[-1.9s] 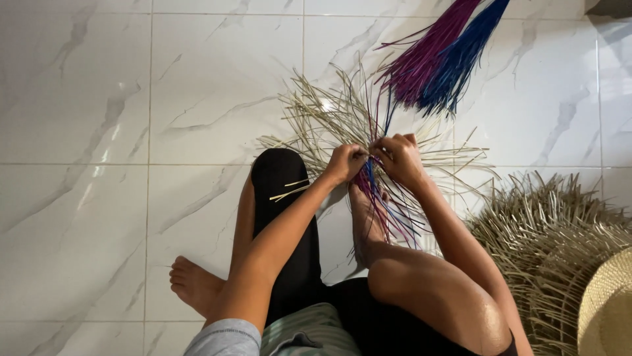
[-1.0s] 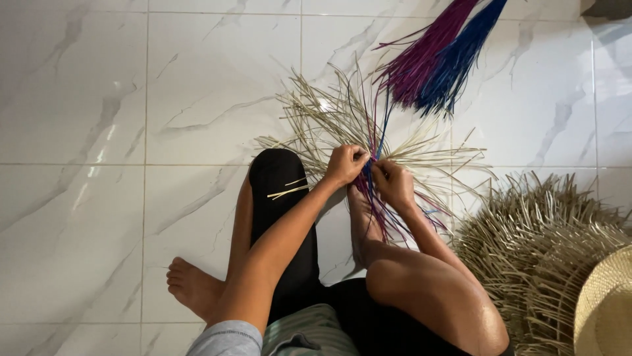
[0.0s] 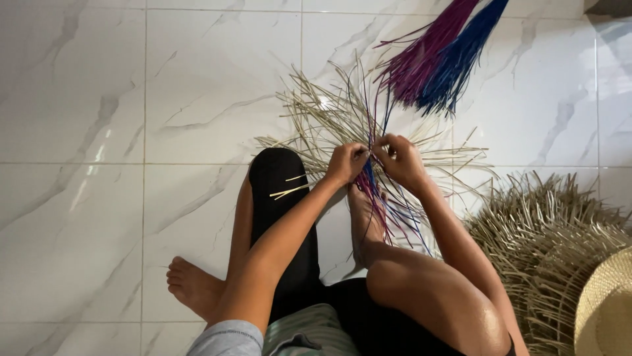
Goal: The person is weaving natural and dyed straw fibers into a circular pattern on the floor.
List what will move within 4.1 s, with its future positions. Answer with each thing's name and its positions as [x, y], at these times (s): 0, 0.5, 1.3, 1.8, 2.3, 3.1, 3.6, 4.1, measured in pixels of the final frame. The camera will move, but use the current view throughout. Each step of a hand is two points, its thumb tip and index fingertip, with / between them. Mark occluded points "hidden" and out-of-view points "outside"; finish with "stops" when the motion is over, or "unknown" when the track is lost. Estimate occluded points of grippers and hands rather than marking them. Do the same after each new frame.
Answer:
left hand: [367, 154]/[369, 151] [371, 155]/[371, 154] [369, 155]/[369, 154] [372, 159]/[371, 157] [373, 158]/[370, 157] [371, 160]/[367, 157] [361, 162]/[357, 160] [359, 163]/[357, 162]
right hand: [372, 150]/[375, 145] [373, 163]/[379, 162] [375, 169]/[378, 169] [383, 149]/[377, 149] [379, 160]/[385, 148] [369, 153]/[373, 145] [362, 161]/[372, 157] [362, 165]/[372, 160]

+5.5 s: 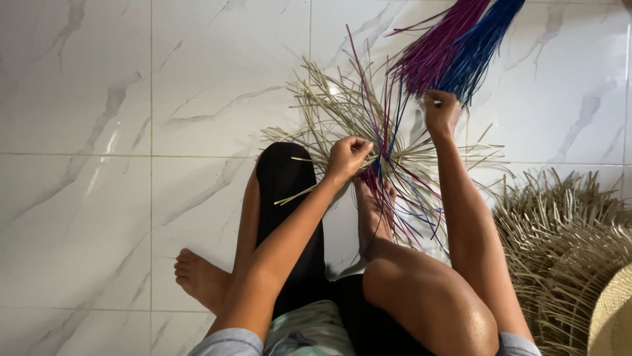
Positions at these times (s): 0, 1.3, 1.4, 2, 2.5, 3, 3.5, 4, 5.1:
woven straw piece with natural, purple and blue strands: [380, 158] [401, 161] stops
single purple straw strand: hidden [352, 161] [366, 149] [380, 134] [395, 119] [444, 135] [396, 127] hidden [522, 79]
left hand: [373, 147]/[370, 146] [348, 168]/[345, 173] [350, 170]/[347, 169] [143, 133]/[150, 138] [382, 129]/[383, 129] [375, 148]/[372, 149] [367, 145]/[367, 145] [148, 114]/[149, 110] [257, 129]/[264, 125]
right hand: [426, 99]/[425, 95] [361, 161]/[362, 161] [379, 145]/[381, 143] [545, 108]/[535, 131] [389, 126]/[388, 121] [380, 147]/[389, 148] [434, 118]/[437, 116] [547, 109]/[538, 122] [525, 78]/[530, 80]

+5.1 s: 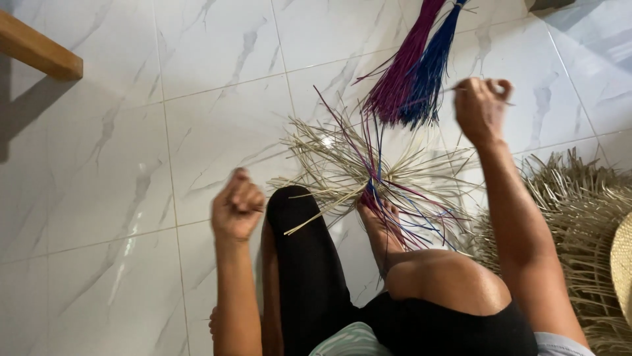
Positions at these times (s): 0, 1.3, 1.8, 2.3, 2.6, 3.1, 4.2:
single purple straw strand: [454, 89] [357, 152] [407, 173] [406, 174] [404, 174] [407, 172] hidden
left hand: [236, 177]/[240, 172] [291, 164]/[293, 162] [362, 180]/[364, 175] stops
right hand: [457, 88]/[461, 88] [428, 153]/[428, 145] [378, 179]/[379, 176] [367, 176]/[370, 174] [367, 177]/[372, 178] [365, 175]/[369, 175] [372, 188]/[370, 184]

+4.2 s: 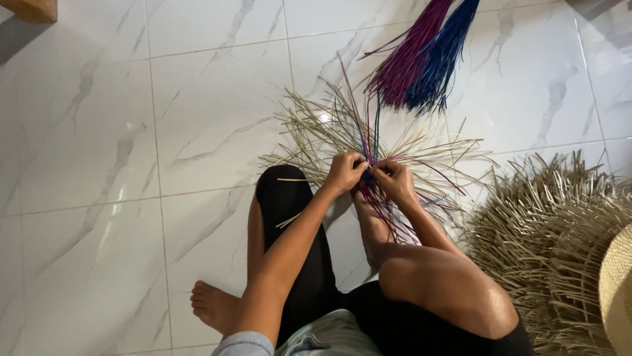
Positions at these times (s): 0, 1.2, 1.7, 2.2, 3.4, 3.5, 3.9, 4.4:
left hand: [367, 166]/[366, 163] [369, 166]/[365, 165] [366, 163]/[361, 166] [368, 157]/[364, 161] [366, 155]/[357, 151] [367, 152]/[361, 150] [362, 151]/[360, 157] [365, 162]/[363, 161]
right hand: [375, 172]/[373, 168] [371, 186]/[372, 181] [365, 173]/[362, 171] [387, 155]/[387, 163] [373, 164]/[381, 171] stops

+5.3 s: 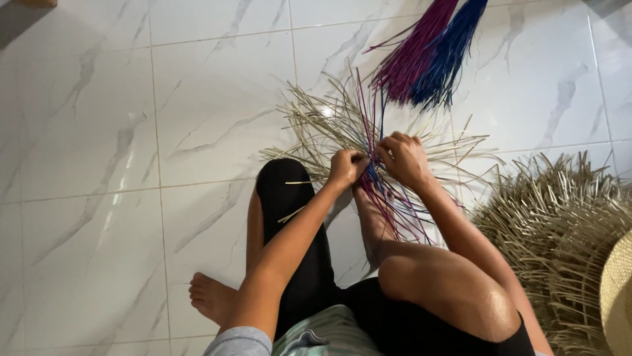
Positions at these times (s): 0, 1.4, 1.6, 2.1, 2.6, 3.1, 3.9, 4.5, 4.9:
woven straw piece with natural, purple and blue strands: [372, 161] [373, 164] [372, 164] [373, 163] [372, 165] [374, 168] [369, 160] [373, 158] [386, 163]
left hand: [368, 162]/[368, 157] [370, 160]/[371, 159] [371, 160]/[373, 160] [373, 161]/[373, 160] [372, 162]/[371, 160] [368, 160]/[366, 161] [363, 160]/[361, 160] [375, 156]/[368, 159] [388, 149]/[376, 161]
right hand: [375, 148]/[382, 151] [379, 172]/[381, 171] [374, 167]/[375, 170] [379, 152]/[376, 153] [375, 161]/[388, 159] [362, 189]/[372, 183] [367, 159]/[370, 155] [373, 152]/[378, 147] [372, 183]/[393, 183]

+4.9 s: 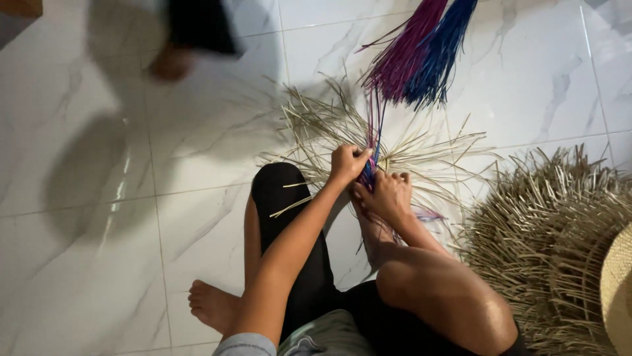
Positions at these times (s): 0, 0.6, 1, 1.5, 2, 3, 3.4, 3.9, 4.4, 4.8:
woven straw piece with natural, purple and blue strands: [371, 165] [365, 171] [360, 170] [360, 169] [358, 170] [350, 169] [345, 171] [346, 167] stops
left hand: [372, 152]/[362, 163] [372, 165]/[360, 175] [368, 171]/[361, 174] [367, 174]/[360, 169] [370, 171]/[357, 167] [354, 167]/[349, 166] [346, 175]/[343, 172] [342, 172]/[340, 165] [333, 169]/[339, 167] [340, 171]/[342, 166]
right hand: [357, 186]/[379, 185] [367, 193]/[377, 185] [368, 168]/[368, 164] [367, 166]/[364, 158] [366, 170]/[366, 163] [289, 214]/[291, 211] [284, 212]/[290, 209] [352, 152]/[350, 143] [357, 167]/[360, 159] [360, 170]/[363, 160]

